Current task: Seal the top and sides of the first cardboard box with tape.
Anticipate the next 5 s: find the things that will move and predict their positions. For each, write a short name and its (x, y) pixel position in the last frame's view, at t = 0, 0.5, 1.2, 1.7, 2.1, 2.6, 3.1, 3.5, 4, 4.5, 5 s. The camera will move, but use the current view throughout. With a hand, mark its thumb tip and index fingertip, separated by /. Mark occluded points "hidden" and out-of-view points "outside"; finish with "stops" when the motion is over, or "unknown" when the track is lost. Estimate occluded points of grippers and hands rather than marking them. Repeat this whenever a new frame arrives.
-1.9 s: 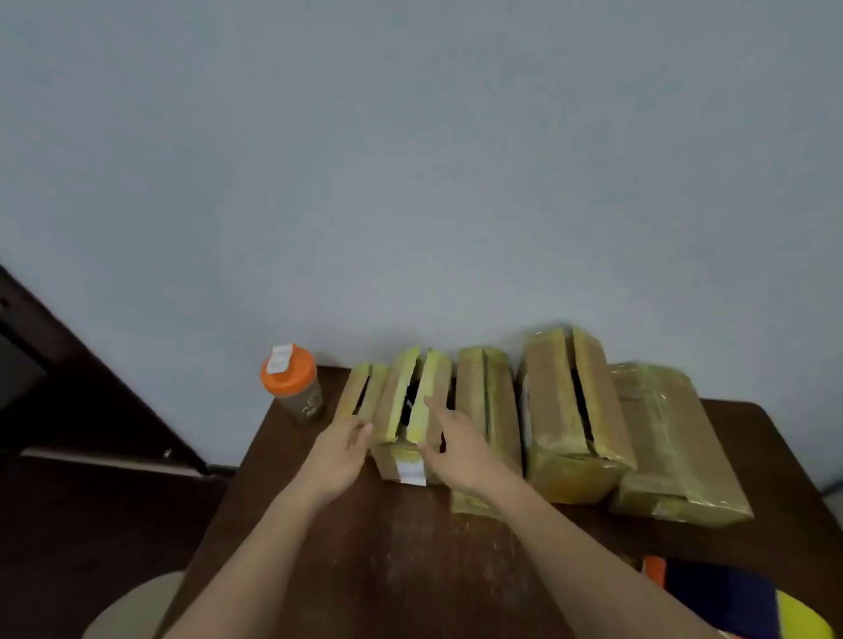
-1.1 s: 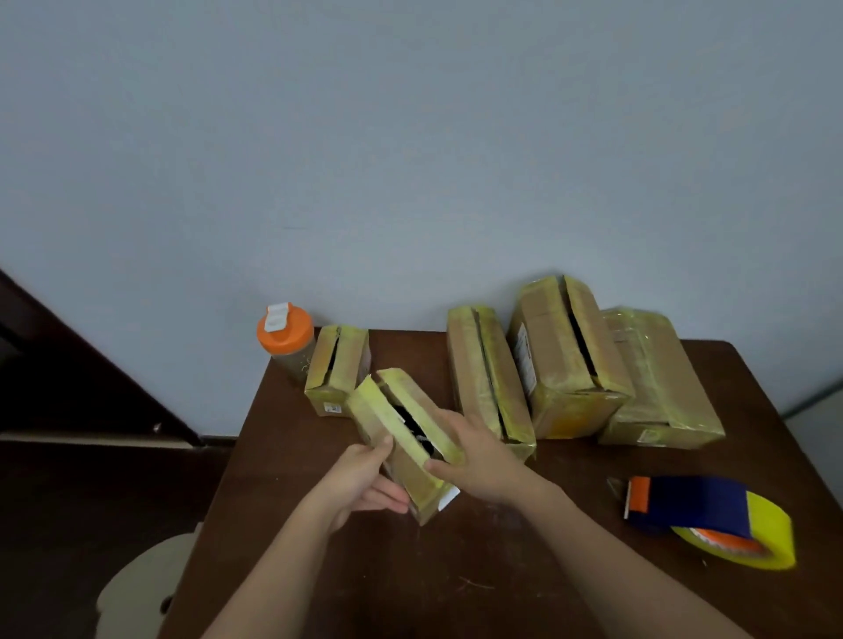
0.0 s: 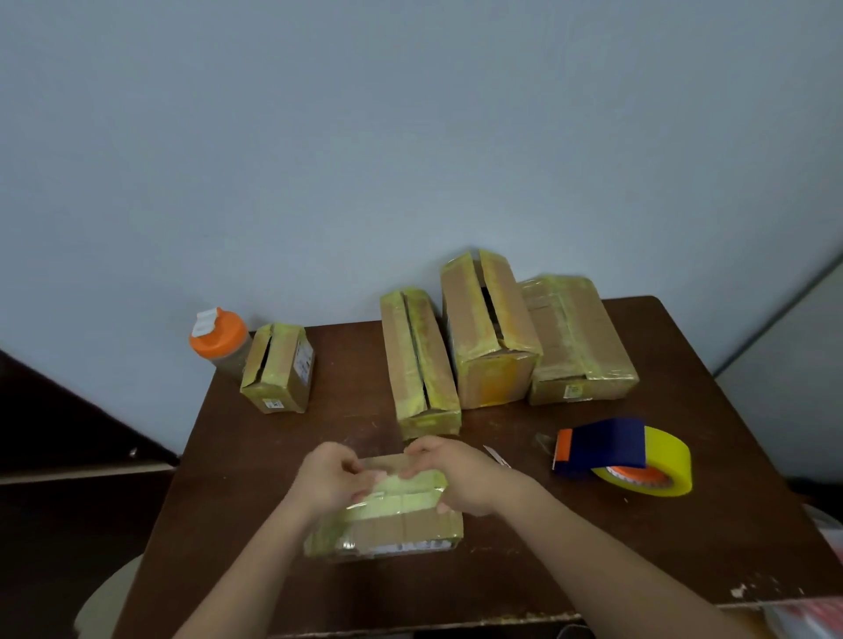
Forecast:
small cardboard box with yellow tape: (389, 511) (385, 510) (410, 495) (416, 489) (415, 491) (416, 498) (412, 514) stops
blue and orange tape dispenser with yellow roll: (622, 455) (622, 455) (622, 455) (619, 456) (619, 448) (529, 419) (429, 441) (420, 448) (424, 470) (402, 478) (405, 480)
left hand: (387, 469)/(368, 480) (383, 483)/(366, 438) (427, 498)/(409, 460) (440, 487)/(429, 429) (439, 491)/(429, 430) (422, 480)/(409, 430) (349, 442)/(382, 460) (349, 451)/(358, 446) (335, 468)/(340, 467) (326, 480)/(330, 484) (321, 468)/(326, 477)
right hand: (440, 504)/(402, 467) (422, 473)/(403, 451) (540, 435)/(542, 387) (603, 451)/(580, 409) (595, 448)/(573, 407) (527, 414)/(481, 365) (444, 423)/(385, 385) (436, 435)/(373, 392) (436, 458)/(375, 417) (407, 474)/(358, 424) (412, 482)/(357, 425)

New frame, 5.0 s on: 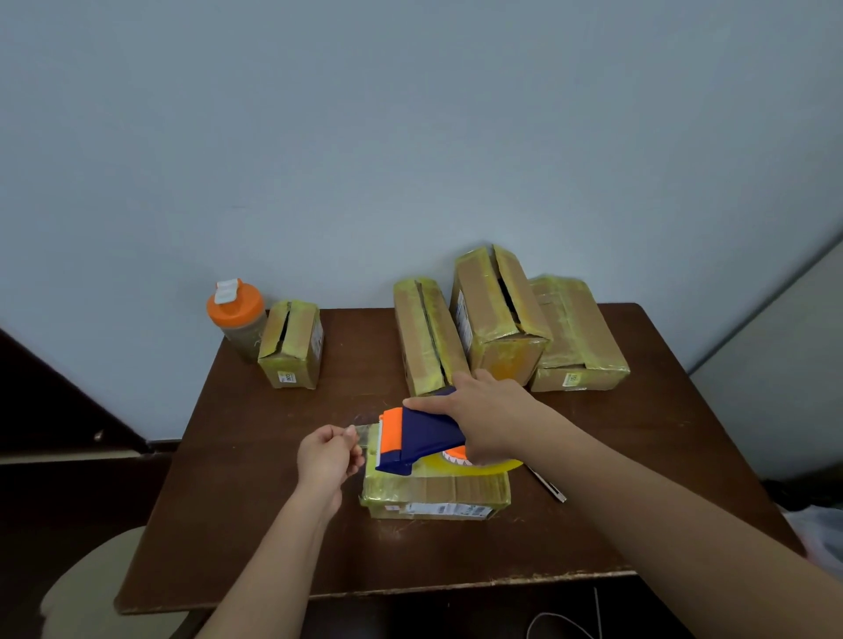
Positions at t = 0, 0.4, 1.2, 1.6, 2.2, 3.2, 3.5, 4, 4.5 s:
small cardboard box with yellow tape: (436, 480) (436, 480) (436, 480) (436, 480) (436, 481) (436, 479) (431, 473) (415, 470) (415, 459)
blue and orange tape dispenser with yellow roll: (444, 437) (437, 438) (424, 438) (422, 437) (419, 435) (434, 428) (435, 417) (430, 412) (478, 434)
left hand: (351, 432)/(357, 440) (342, 433)/(351, 443) (344, 443)/(352, 457) (353, 444)/(359, 459) (370, 446)/(352, 434) (408, 470)/(388, 430) (388, 452)/(380, 418) (365, 442)/(374, 421) (368, 433)/(366, 403)
right hand: (451, 439)/(401, 386) (445, 440)/(397, 388) (440, 447)/(391, 400) (438, 447)/(390, 399) (433, 443)/(387, 401) (444, 435)/(391, 400) (439, 419)/(394, 384) (437, 418)/(396, 377) (492, 437)/(451, 390)

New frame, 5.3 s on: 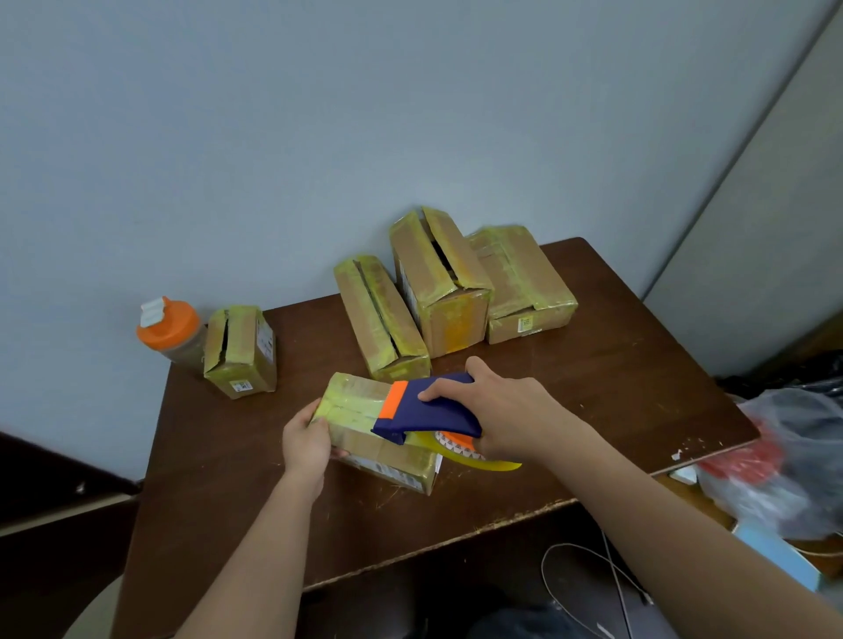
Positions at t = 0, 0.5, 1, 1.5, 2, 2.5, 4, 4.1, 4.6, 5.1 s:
small cardboard box with yellow tape: (378, 435) (381, 431) (348, 431) (347, 424) (353, 427) (358, 425) (325, 411) stops
blue and orange tape dispenser with yellow roll: (443, 419) (445, 419) (406, 415) (415, 417) (444, 417) (449, 423) (419, 435) (417, 438) (412, 436) (420, 438)
left hand: (319, 421)/(320, 399) (316, 397)/(327, 404) (290, 390)/(296, 409) (283, 391)/(293, 406) (290, 392)/(302, 409) (301, 412)/(302, 386) (342, 392)/(314, 371) (346, 391)/(314, 371) (350, 391)/(315, 370) (355, 393)/(314, 370)
right hand: (463, 429)/(421, 384) (464, 430)/(424, 383) (425, 424)/(383, 384) (438, 429)/(397, 382) (469, 434)/(428, 386) (474, 440)/(433, 395) (434, 465)/(416, 396) (426, 469)/(417, 402) (429, 460)/(400, 389) (436, 462)/(404, 386)

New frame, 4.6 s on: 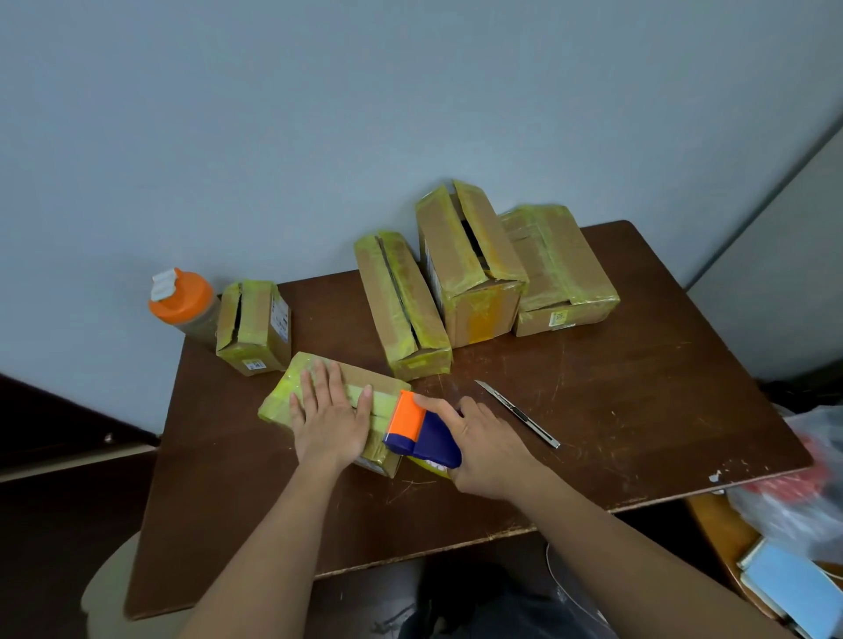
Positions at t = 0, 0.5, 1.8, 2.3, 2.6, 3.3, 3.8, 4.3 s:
small cardboard box with yellow tape: (336, 411) (338, 413) (341, 412) (337, 412) (333, 415) (325, 432) stops
blue and orange tape dispenser with yellow roll: (428, 437) (436, 442) (474, 453) (503, 422) (512, 434) (507, 458) stops
left hand: (365, 385)/(329, 358) (370, 388)/(328, 359) (405, 392)/(328, 359) (405, 389)/(327, 361) (378, 382)/(319, 367) (341, 408)/(299, 386) (261, 421)/(247, 423) (245, 413)/(262, 421)
right hand: (445, 466)/(418, 390) (452, 470)/(424, 389) (459, 437)/(451, 419) (474, 433)/(478, 397) (459, 435)/(460, 387) (428, 433)/(433, 412) (406, 404)/(398, 424) (400, 402)/(409, 405)

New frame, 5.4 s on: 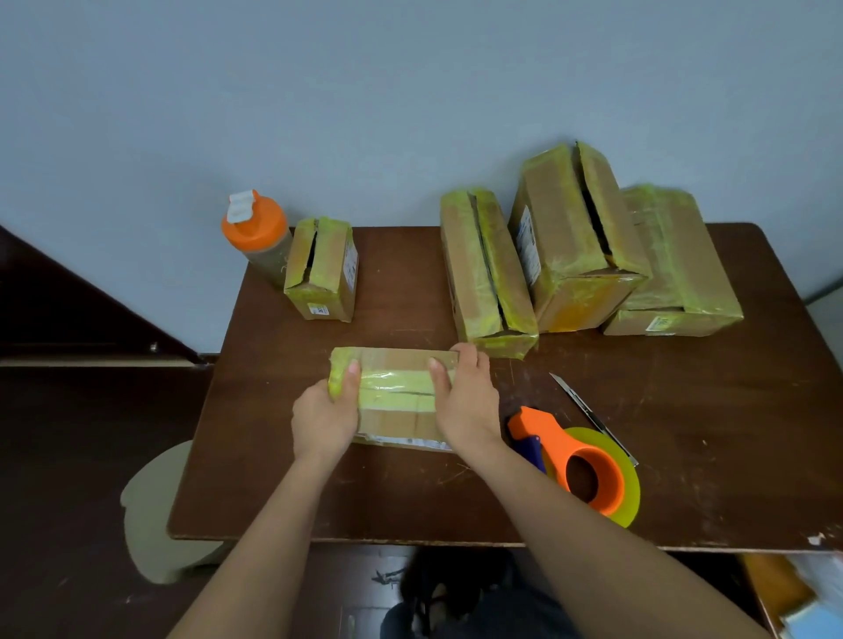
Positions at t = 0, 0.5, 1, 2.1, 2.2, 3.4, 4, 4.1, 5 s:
small cardboard box with yellow tape: (395, 397) (402, 401) (417, 358) stops
blue and orange tape dispenser with yellow roll: (577, 464) (577, 464) (577, 464) (573, 464) (575, 458) (546, 392) (547, 396) (539, 391) (547, 423)
left hand: (351, 357)/(354, 399) (365, 346)/(364, 379) (397, 379)/(407, 376) (441, 381)/(453, 366) (444, 375)/(456, 361) (477, 353)/(485, 360) (466, 354)/(479, 358) (455, 344)/(462, 345) (415, 320)/(422, 336)
right hand: (435, 356)/(447, 349) (439, 376)/(460, 387) (452, 372)/(452, 398) (537, 476)/(555, 478) (545, 474)/(559, 468) (573, 411)/(553, 390) (555, 460)/(551, 365) (548, 455)/(549, 368) (557, 462)/(546, 386)

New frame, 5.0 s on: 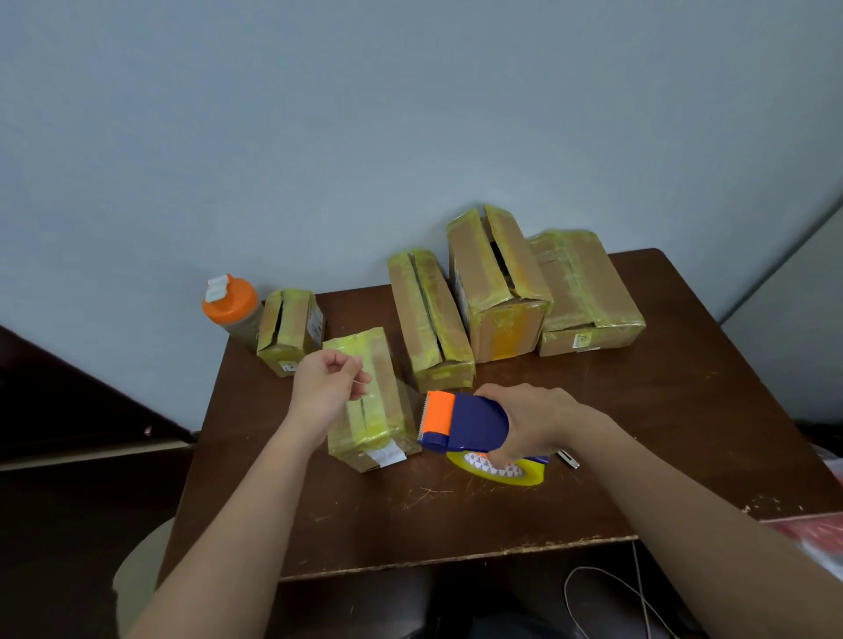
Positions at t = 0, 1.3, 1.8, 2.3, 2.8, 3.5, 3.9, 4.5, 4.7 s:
small cardboard box with yellow tape: (370, 399) (370, 399) (370, 399) (370, 399) (370, 399) (354, 397) (349, 395) (357, 394) (357, 394)
blue and orange tape dispenser with yellow roll: (482, 433) (432, 416) (425, 419) (426, 419) (444, 421) (433, 426) (419, 430) (467, 423) (483, 420)
left hand: (354, 358)/(361, 370) (311, 433)/(320, 442) (307, 435)/(315, 444) (310, 439)/(318, 446) (334, 440)/(340, 451) (332, 425)/(319, 406) (339, 398)/(314, 380) (359, 402)/(323, 381) (359, 400)/(324, 381)
right hand: (483, 460)/(473, 400) (444, 414)/(397, 361) (437, 423)/(394, 366) (438, 424)/(394, 368) (451, 429)/(410, 372) (432, 435)/(401, 375) (420, 447)/(390, 380) (468, 433)/(428, 379) (484, 429)/(441, 376)

